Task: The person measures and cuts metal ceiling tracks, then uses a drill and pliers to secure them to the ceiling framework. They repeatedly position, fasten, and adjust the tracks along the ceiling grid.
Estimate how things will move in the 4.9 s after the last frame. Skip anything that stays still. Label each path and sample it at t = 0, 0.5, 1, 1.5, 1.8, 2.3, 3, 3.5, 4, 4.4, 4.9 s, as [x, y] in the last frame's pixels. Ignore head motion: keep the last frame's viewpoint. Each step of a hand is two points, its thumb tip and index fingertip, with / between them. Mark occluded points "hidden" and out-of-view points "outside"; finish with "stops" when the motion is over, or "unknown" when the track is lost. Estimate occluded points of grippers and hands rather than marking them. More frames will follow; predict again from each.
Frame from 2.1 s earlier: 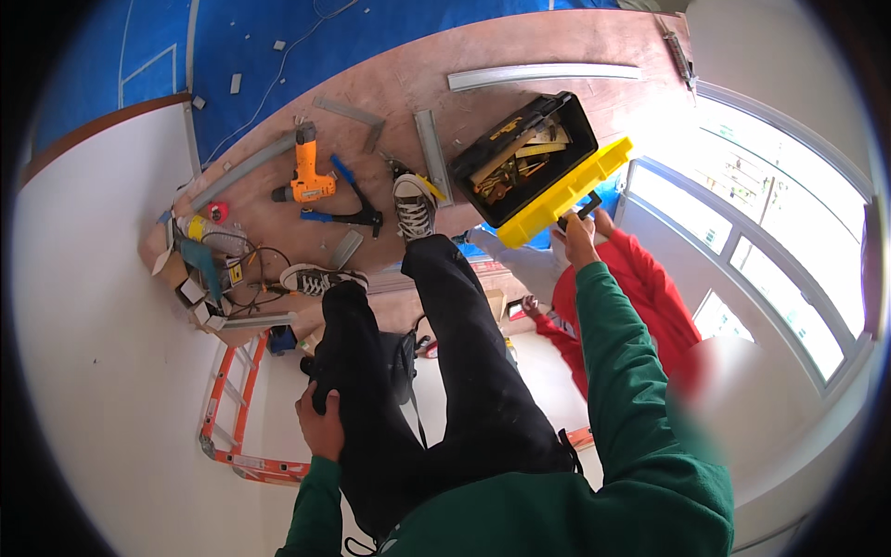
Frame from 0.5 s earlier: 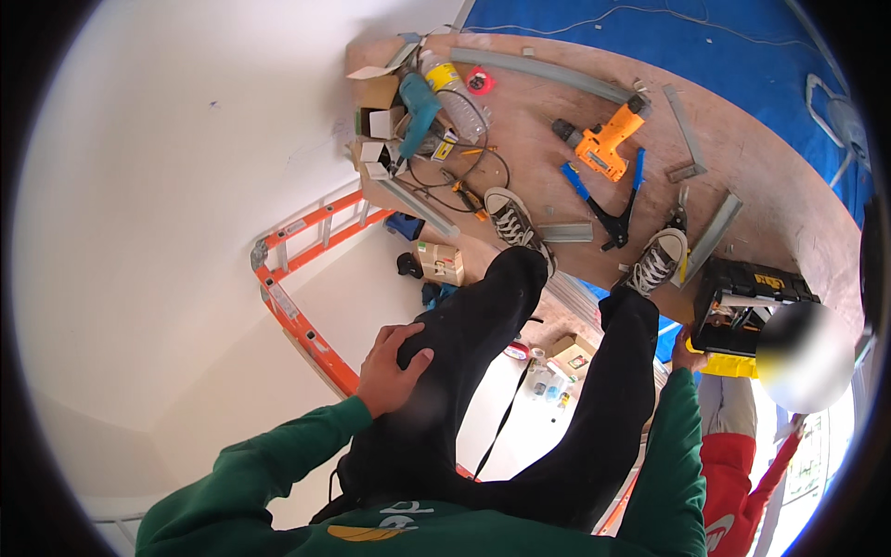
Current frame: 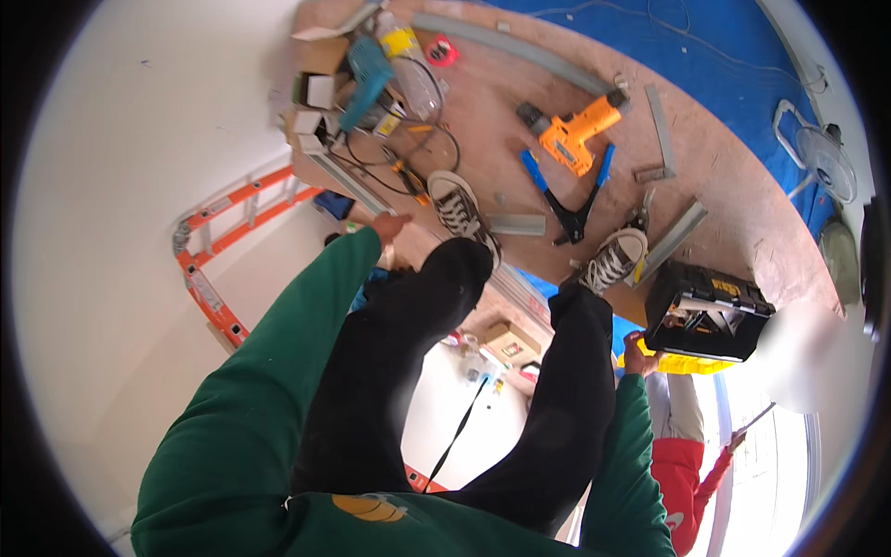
orange and black pliers: [406, 175] [406, 175] [380, 209] [458, 441] [303, 475] hidden hidden hidden hidden hidden hidden
left hand: [412, 214]/[396, 216] [422, 196]/[413, 190] [413, 183]/[407, 189] [484, 395]/[480, 391] [350, 508]/[386, 472] [248, 365]/[256, 360] outside unknown
right hand: [666, 347]/[650, 334] [661, 346]/[643, 335] [642, 383]/[635, 384] [511, 365]/[524, 329] [357, 404]/[360, 389] unknown

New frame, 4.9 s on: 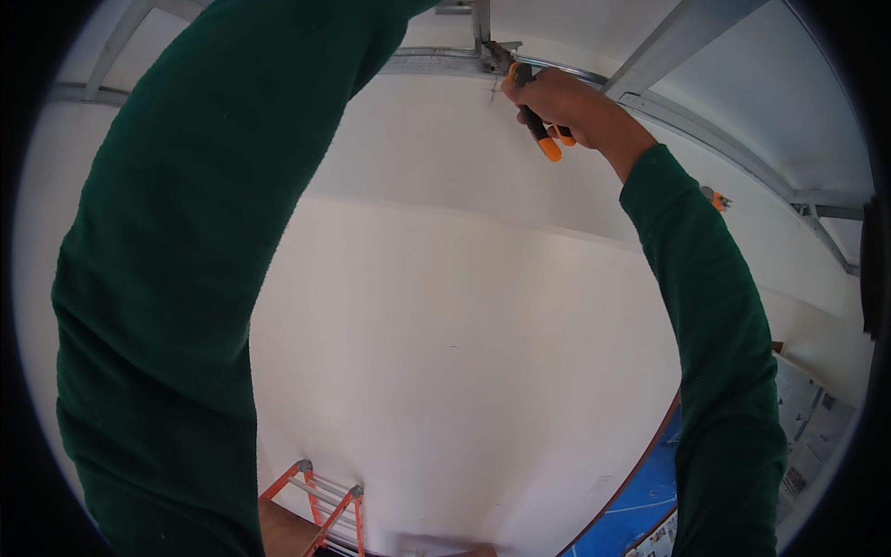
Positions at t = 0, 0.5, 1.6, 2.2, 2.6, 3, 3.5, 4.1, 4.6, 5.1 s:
orange and black pliers: [526, 95] [536, 85] [541, 83] [525, 52] [531, 43] [540, 47] [532, 105] [535, 101] [532, 104] [518, 96]
left hand: outside outside [505, 48]/[532, 58] [492, 27]/[518, 32] [503, 27]/[522, 26] [508, 24]/[525, 24] [531, 73]/[512, 100] [529, 57]/[532, 105] [534, 57]/[529, 109] [533, 67]/[510, 98]
right hand: [503, 90]/[520, 111] [509, 89]/[537, 100] [524, 87]/[542, 98] [562, 70]/[537, 29] [566, 57]/[547, 26] [567, 54]/[543, 26] [524, 136]/[538, 137] [513, 129]/[527, 129] [511, 118]/[525, 129] [505, 122]/[525, 128]

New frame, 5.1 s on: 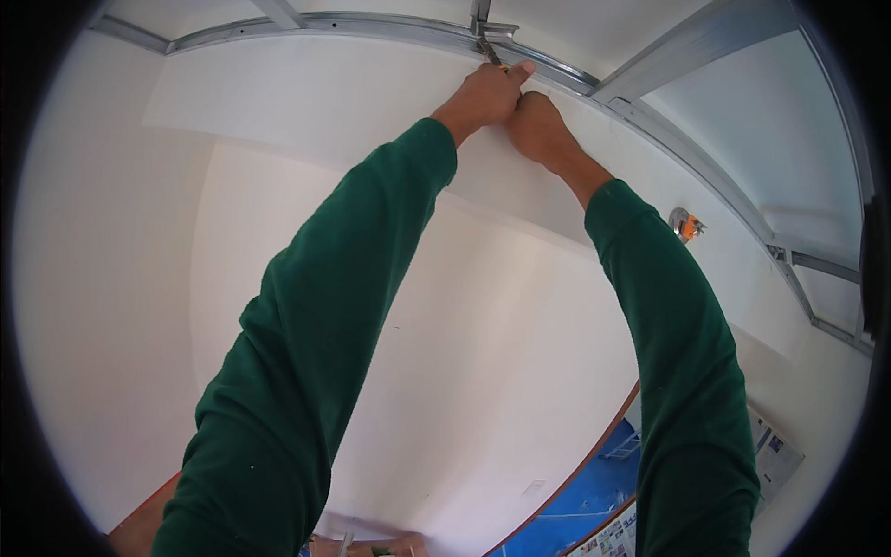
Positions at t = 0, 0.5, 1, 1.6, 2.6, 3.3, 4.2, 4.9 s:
orange and black pliers: [512, 86] [527, 83] [534, 93] [492, 103] [515, 81] [514, 97] [481, 538] outside
left hand: [533, 63]/[503, 88] [528, 57]/[524, 90] [541, 67]/[530, 102] [447, 8]/[436, 21] outside outside [290, 272]/[305, 263] outside
right hand: [495, 108]/[512, 118] [500, 114]/[536, 98] [552, 113]/[552, 101] [481, 123]/[493, 141] [536, 106]/[547, 106] [530, 124]/[534, 135] [470, 555]/outside outside

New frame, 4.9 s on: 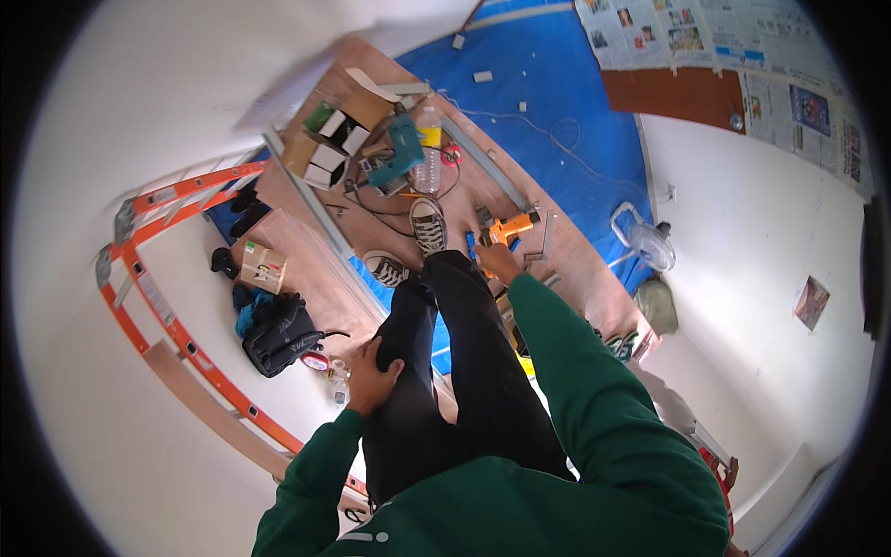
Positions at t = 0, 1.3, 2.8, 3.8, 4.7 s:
orange and black pliers: [486, 242] [462, 188] hidden hidden hidden
left hand: [402, 364]/[373, 335] [370, 332]/[358, 308] unknown
right hand: [472, 248]/[479, 254] [497, 302]/[496, 298] unknown

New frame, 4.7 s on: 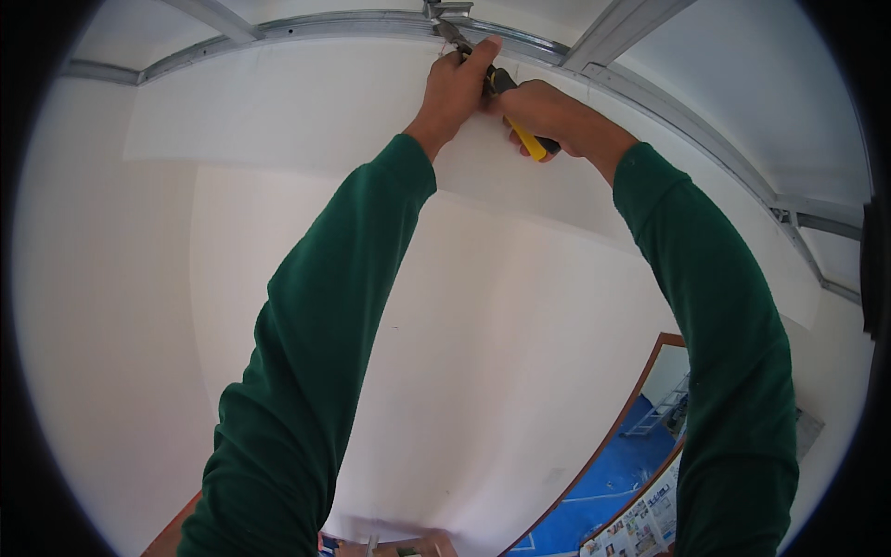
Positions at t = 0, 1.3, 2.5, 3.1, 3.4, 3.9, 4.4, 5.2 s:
yellow and black tin snips: [501, 86] [532, 85] [475, 113] [469, 102] [463, 111] [472, 113] [464, 109] [470, 117]
left hand: [497, 41]/[490, 72] [509, 41]/[506, 63] [487, 65]/[481, 101] [479, 58]/[481, 91] [468, 64]/[472, 95] [463, 68]/[461, 91] [470, 59]/[473, 85] [485, 70]/[474, 106]
right hand: [480, 100]/[508, 128] [520, 98]/[532, 110] [449, 132]/[470, 153] [447, 128]/[474, 152] [448, 138]/[469, 152] [451, 143]/[471, 165] [465, 140]/[488, 152] [454, 152]/[471, 155]

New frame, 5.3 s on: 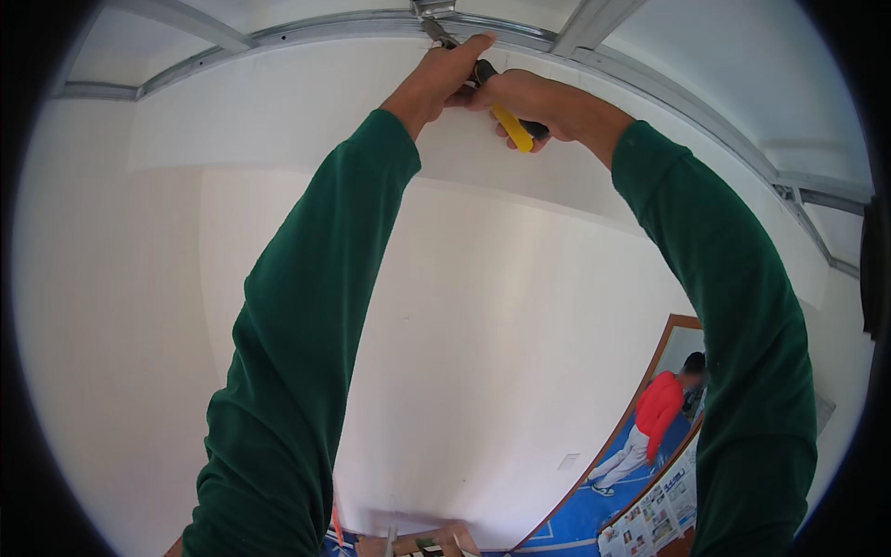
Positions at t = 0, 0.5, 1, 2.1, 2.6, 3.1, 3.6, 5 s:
yellow and black tin snips: [484, 78] [487, 84] [491, 82] [521, 92] [497, 80] [515, 331] outside outside
left hand: [495, 38]/[487, 70] [502, 47]/[490, 74] [487, 43]/[492, 60] [457, 56]/[440, 69] [490, 41]/[498, 85] [483, 322]/[477, 302] outside outside
right hand: [474, 105]/[488, 111] [475, 110]/[491, 124] [500, 107]/[512, 103] [505, 125]/[536, 140] [473, 92]/[496, 119] [470, 368]/[470, 335] outside unknown

